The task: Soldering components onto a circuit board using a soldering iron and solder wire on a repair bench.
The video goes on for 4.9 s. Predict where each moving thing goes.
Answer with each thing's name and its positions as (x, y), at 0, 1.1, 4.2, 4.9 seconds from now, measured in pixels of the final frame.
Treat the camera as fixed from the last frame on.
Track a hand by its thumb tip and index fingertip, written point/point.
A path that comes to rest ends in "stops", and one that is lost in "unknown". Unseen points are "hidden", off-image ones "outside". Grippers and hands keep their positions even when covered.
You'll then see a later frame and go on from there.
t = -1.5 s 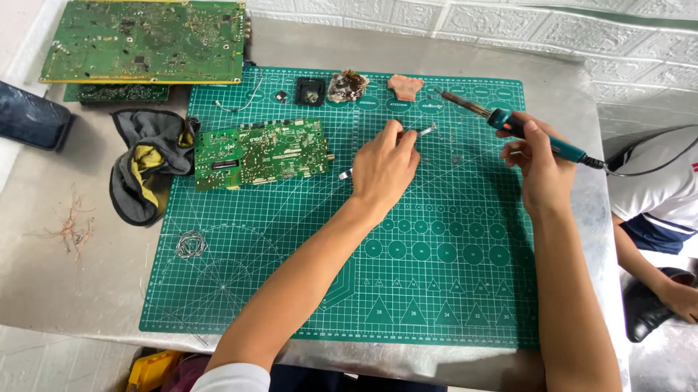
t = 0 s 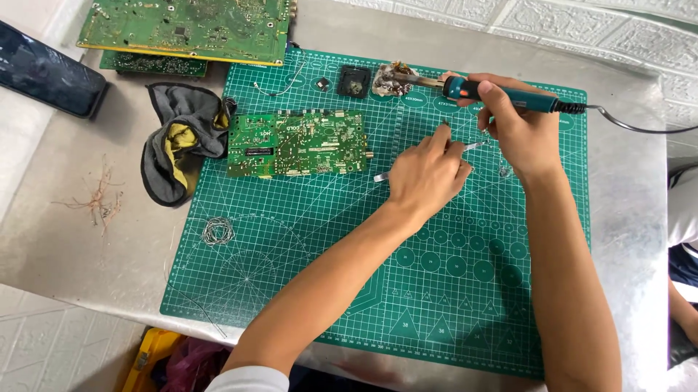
teal soldering iron: (480, 91) (614, 165) (614, 162) (595, 153)
metal tweezers: (432, 161) (437, 157) (443, 321) (446, 221)
left hand: (456, 157)/(456, 154) (463, 153)/(464, 140) (451, 304)/(447, 346) (477, 225)/(451, 221)
right hand: (482, 83)/(471, 74) (631, 158)/(619, 172) (620, 157)/(610, 144) (601, 155)/(597, 139)

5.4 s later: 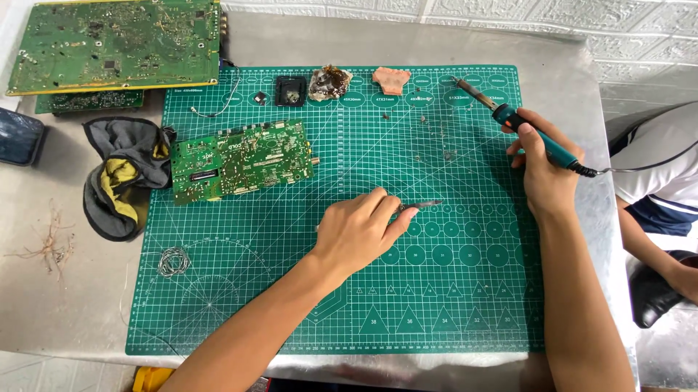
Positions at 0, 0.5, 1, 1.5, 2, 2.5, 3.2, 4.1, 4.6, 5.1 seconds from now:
teal soldering iron: (520, 125) (522, 126) (523, 125) (528, 124) (541, 124) (540, 122) (539, 122) (550, 121) (545, 122) (541, 122)
metal tweezers: (385, 213) (384, 214) (384, 214) (384, 213) (400, 122) (407, 100) (411, 95) (423, 84) stops
left hand: (415, 213)/(393, 212) (414, 212)/(394, 211) (414, 212)/(395, 210) (414, 209)/(399, 204) (424, 110)/(429, 109) (411, 90)/(423, 94) (421, 86)/(423, 104) (434, 75)/(436, 91) (425, 80)/(428, 94) (424, 83)/(429, 95)
right hand: (526, 124)/(517, 111) (527, 125)/(517, 112) (528, 124)/(519, 111) (535, 123)/(525, 109) (548, 122)/(540, 109) (548, 121)/(535, 108) (550, 120)/(537, 109) (564, 119)/(548, 109) (557, 119)/(542, 108) (551, 118)/(538, 108)

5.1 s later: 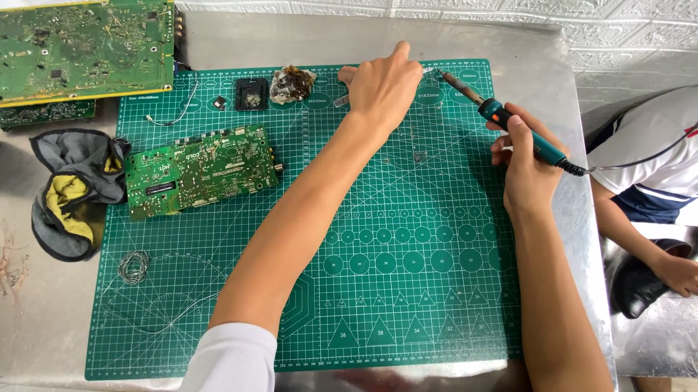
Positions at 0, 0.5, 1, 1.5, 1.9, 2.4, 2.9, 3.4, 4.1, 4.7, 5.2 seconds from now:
teal soldering iron: (507, 121) (506, 121) (512, 120) (515, 120) (518, 120) (523, 118) (523, 118) (522, 118) (521, 121) (539, 131) (539, 137)
metal tweezers: (385, 86) (387, 86) (386, 86) (386, 85) (388, 79) (389, 70) (382, 66) (379, 79) (382, 94) (373, 126) (387, 105)
left hand: (392, 82)/(396, 94) (393, 79)/(397, 93) (392, 79)/(396, 93) (393, 77)/(396, 93) (397, 70)/(397, 88) (394, 70)/(394, 85) (383, 72)/(388, 85) (392, 77)/(393, 91) (392, 94)/(393, 108) (407, 114)/(393, 130) (415, 95)/(405, 113)
right hand: (517, 117)/(505, 106) (514, 117)/(503, 106) (523, 117)/(510, 105) (525, 118)/(512, 105) (528, 118)/(517, 104) (535, 118)/(522, 103) (535, 118)/(524, 104) (533, 118)/(522, 105) (533, 121)/(520, 108) (554, 127)/(535, 122) (556, 132)/(535, 128)

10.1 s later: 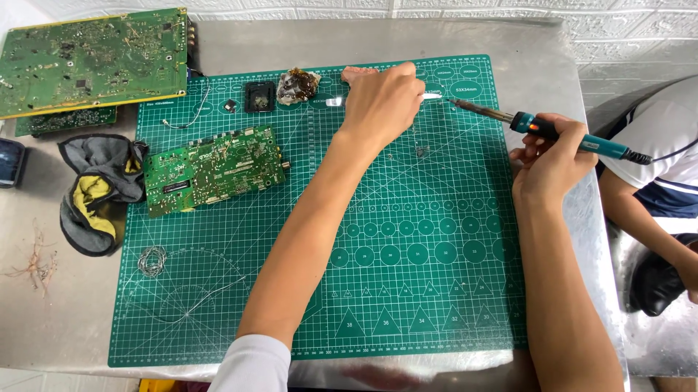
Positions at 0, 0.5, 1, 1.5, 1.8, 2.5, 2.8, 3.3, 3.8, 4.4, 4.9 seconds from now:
left hand: (417, 91)/(403, 109) (408, 94)/(402, 113) (409, 96)/(404, 110) (410, 95)/(403, 111) (409, 94)/(399, 117) (413, 97)/(402, 114) (417, 103)/(408, 119) (413, 105)/(407, 124) (413, 105)/(409, 121) (413, 105)/(408, 121) (411, 106)/(404, 126)
right hand: (557, 123)/(538, 123) (554, 123)/(534, 123) (553, 124)/(533, 123) (553, 123)/(536, 123) (553, 122)/(535, 125) (558, 124)/(537, 124) (560, 125)/(540, 125) (575, 129)/(562, 133) (570, 127)/(565, 136) (569, 127)/(562, 134) (576, 128)/(560, 133)

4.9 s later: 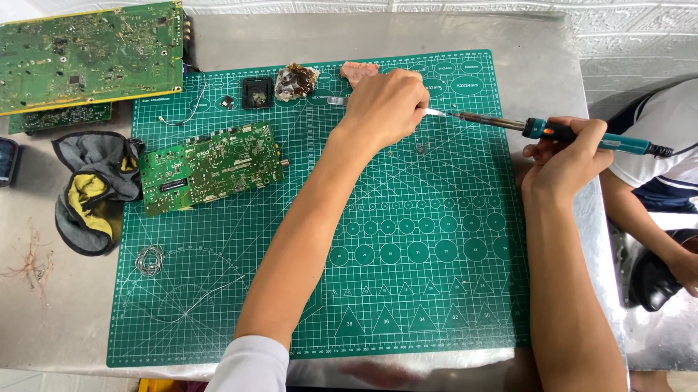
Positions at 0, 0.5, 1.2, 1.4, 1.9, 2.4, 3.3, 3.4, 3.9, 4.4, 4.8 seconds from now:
teal soldering iron: (556, 132) (557, 135) (569, 140) (578, 140) (574, 135) (572, 133) (571, 133) (570, 132) (571, 125) stops
metal tweezers: (387, 108) (387, 107) (389, 105) (388, 108) (397, 112) (397, 113) (392, 107) (388, 105) (388, 85) (389, 77) (384, 75)
left hand: (414, 101)/(407, 121) (409, 98)/(404, 122) (415, 102)/(409, 122) (416, 105)/(409, 124) (424, 112)/(421, 129) (424, 113)/(421, 130) (428, 107)/(419, 118) (422, 101)/(415, 113) (401, 86)/(418, 85) (401, 78)/(421, 82) (400, 82)/(422, 75)
right hand: (582, 124)/(565, 128) (583, 125)/(569, 130) (596, 127)/(577, 138) (606, 130)/(588, 137) (602, 124)/(583, 132) (597, 124)/(578, 131) (598, 122)/(578, 129) (598, 122)/(577, 128) (594, 117)/(573, 121) stops

